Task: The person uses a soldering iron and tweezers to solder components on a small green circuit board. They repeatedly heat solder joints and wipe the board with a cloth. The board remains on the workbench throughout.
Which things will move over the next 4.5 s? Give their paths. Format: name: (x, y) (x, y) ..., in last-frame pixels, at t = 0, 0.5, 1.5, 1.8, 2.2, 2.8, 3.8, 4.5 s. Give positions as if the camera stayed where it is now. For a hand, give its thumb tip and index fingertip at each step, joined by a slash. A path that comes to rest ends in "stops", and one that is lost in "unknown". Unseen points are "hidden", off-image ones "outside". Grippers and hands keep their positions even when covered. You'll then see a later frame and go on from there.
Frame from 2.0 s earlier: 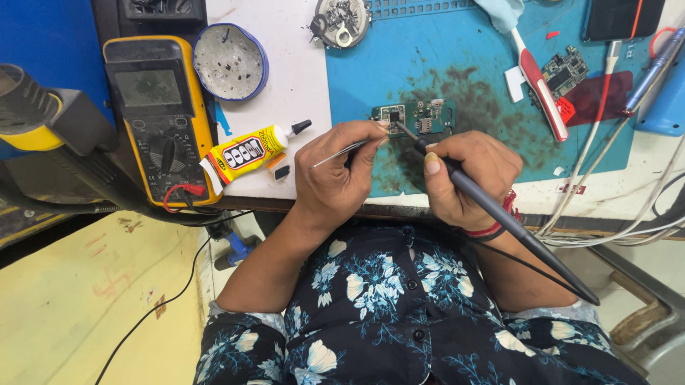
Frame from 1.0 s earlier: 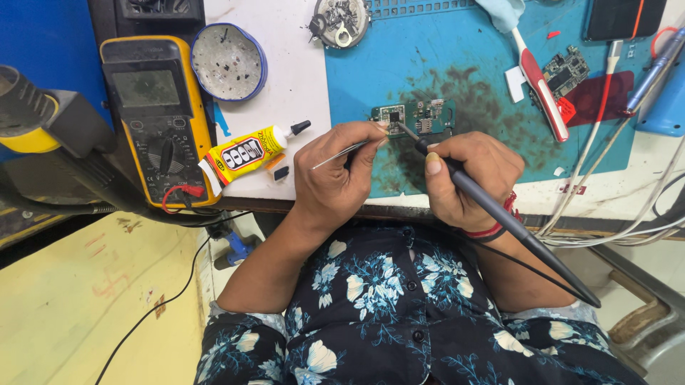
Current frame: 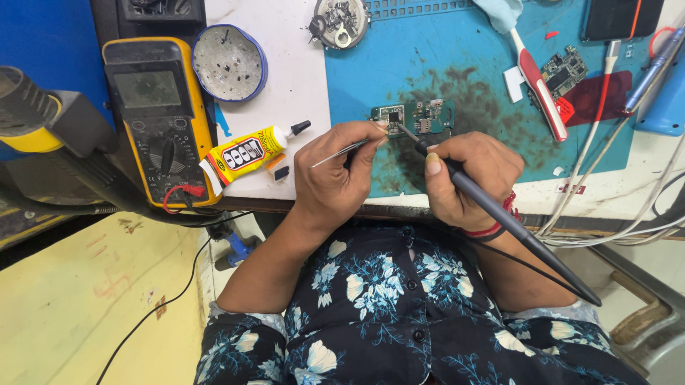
dark grey soldering iron: (481, 196) (478, 196) (474, 199) (473, 199) (470, 197) (471, 198) (483, 205) (477, 179)
metal tweezers: (345, 151) (340, 148) (343, 149) (342, 149) (341, 149) (335, 145) (335, 146) (331, 135)
left hand: (380, 137)/(377, 129) (377, 136)/(373, 127) (377, 135)/(373, 128) (377, 136)/(373, 127) (377, 135)/(373, 127) (373, 132)/(367, 126) (373, 133)/(366, 127) (365, 121)/(361, 117)
right hand: (430, 151)/(440, 152) (427, 152)/(437, 152) (421, 156)/(431, 154) (421, 156)/(431, 153) (419, 154)/(429, 150) (421, 154)/(430, 152) (427, 162)/(437, 162) (438, 126)/(444, 120)

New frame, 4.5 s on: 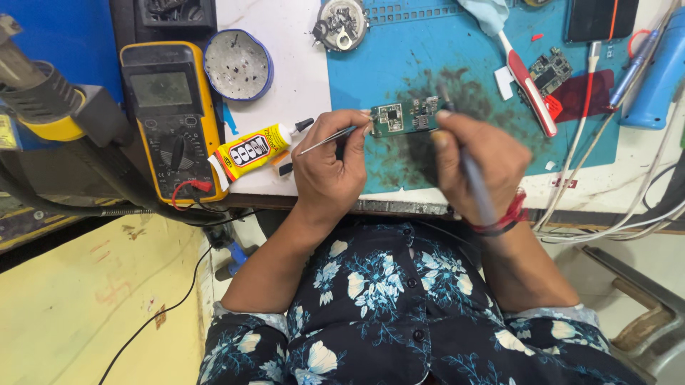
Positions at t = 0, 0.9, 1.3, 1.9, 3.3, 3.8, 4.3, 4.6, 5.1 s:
dark grey soldering iron: (473, 176) (466, 178) (466, 178) (475, 183) hidden outside stops
metal tweezers: (333, 137) (327, 136) (326, 137) (328, 135) (290, 228) (421, 158) (580, 71) stops
small green circuit board: (411, 117) (391, 95) stops
red and white toothbrush: (523, 77) (523, 77) (523, 77) (523, 77) (523, 77) (505, 41) (547, 54) (567, 94) (444, 137)
light blue cloth: (486, 13) (486, 13) (486, 13) (486, 13) (486, 13) (486, 13) outside outside outside
left hand: (365, 123)/(361, 119) (365, 126)/(360, 123) (365, 126)/(360, 124) (365, 126)/(360, 122) (329, 214)/(322, 202) (411, 155)/(404, 115) (383, 147)/(371, 93) (389, 145)/(375, 87) (391, 145)/(382, 52)
right hand: (435, 127)/(440, 121) (419, 157)/(428, 150) (418, 158)/(427, 151) (425, 160)/(432, 154) (201, 16)/outside (498, 49)/(507, 26) (542, 72)/(551, 60) (559, 98)/(563, 90) (431, 149)/(426, 135)

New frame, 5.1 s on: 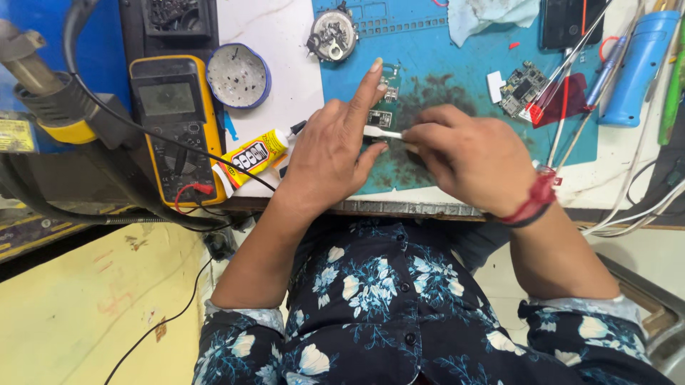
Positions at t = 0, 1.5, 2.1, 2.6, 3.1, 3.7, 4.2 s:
small green circuit board: (383, 105) (378, 118) (389, 121) (379, 120) (380, 123) (382, 125) (381, 128)
red and white toothbrush: (433, 140) (556, 41) stops
light blue cloth: (491, 15) hidden (385, 146) (395, 102) (395, 101) (392, 108) (389, 113)
left hand: (384, 150)/(372, 62) (369, 134)/(378, 97) (378, 132)/(379, 95) (377, 138)/(376, 106) (380, 141)/(378, 109) (379, 145)/(379, 112) (377, 146)/(376, 115)

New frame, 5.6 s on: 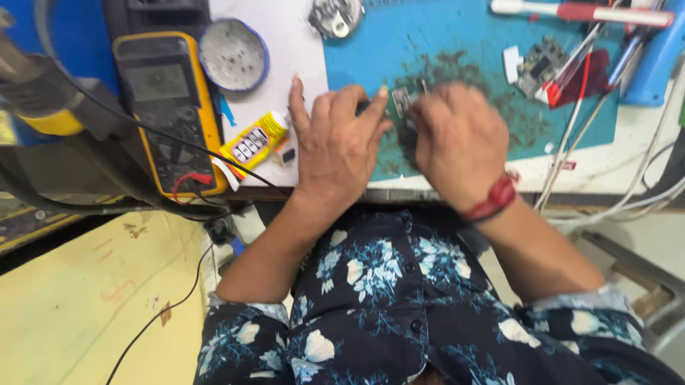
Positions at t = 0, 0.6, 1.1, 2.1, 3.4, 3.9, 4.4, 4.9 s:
light blue cloth: hidden (413, 122) (412, 109) (455, 88) (412, 101) (419, 102) (406, 114) (403, 108)
left hand: (386, 127)/(385, 93) (387, 127)/(384, 94) (389, 127)/(384, 94) (403, 151)/(395, 103) (406, 148)/(393, 87) stops
right hand: (417, 116)/(417, 112) (416, 119)/(415, 113) (418, 122)/(414, 111) (453, 105)/(460, 100) (418, 125)/(404, 116) (425, 130)/(411, 121) (421, 138)/(404, 124) (420, 143)/(404, 120)

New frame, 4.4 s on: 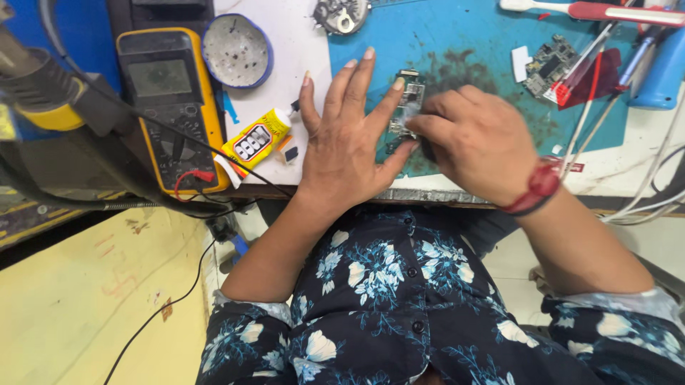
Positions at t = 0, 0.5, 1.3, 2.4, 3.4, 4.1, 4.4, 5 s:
light blue cloth: (411, 113) (407, 106) (417, 107) (414, 103) (413, 91) (406, 108) (422, 111) (436, 88)
left hand: (411, 147)/(397, 85) (409, 148)/(401, 86) (410, 148)/(403, 87) (412, 150)/(405, 86) (410, 148)/(403, 79) (409, 150)/(400, 75) (414, 148)/(410, 78) (413, 145)/(407, 78)
right hand: (426, 138)/(408, 123) (424, 142)/(409, 119) (433, 139)/(417, 124) (421, 136)/(406, 114) (419, 122)/(410, 110) (414, 123)/(405, 117) (422, 125)/(419, 119) (431, 104)/(436, 100)

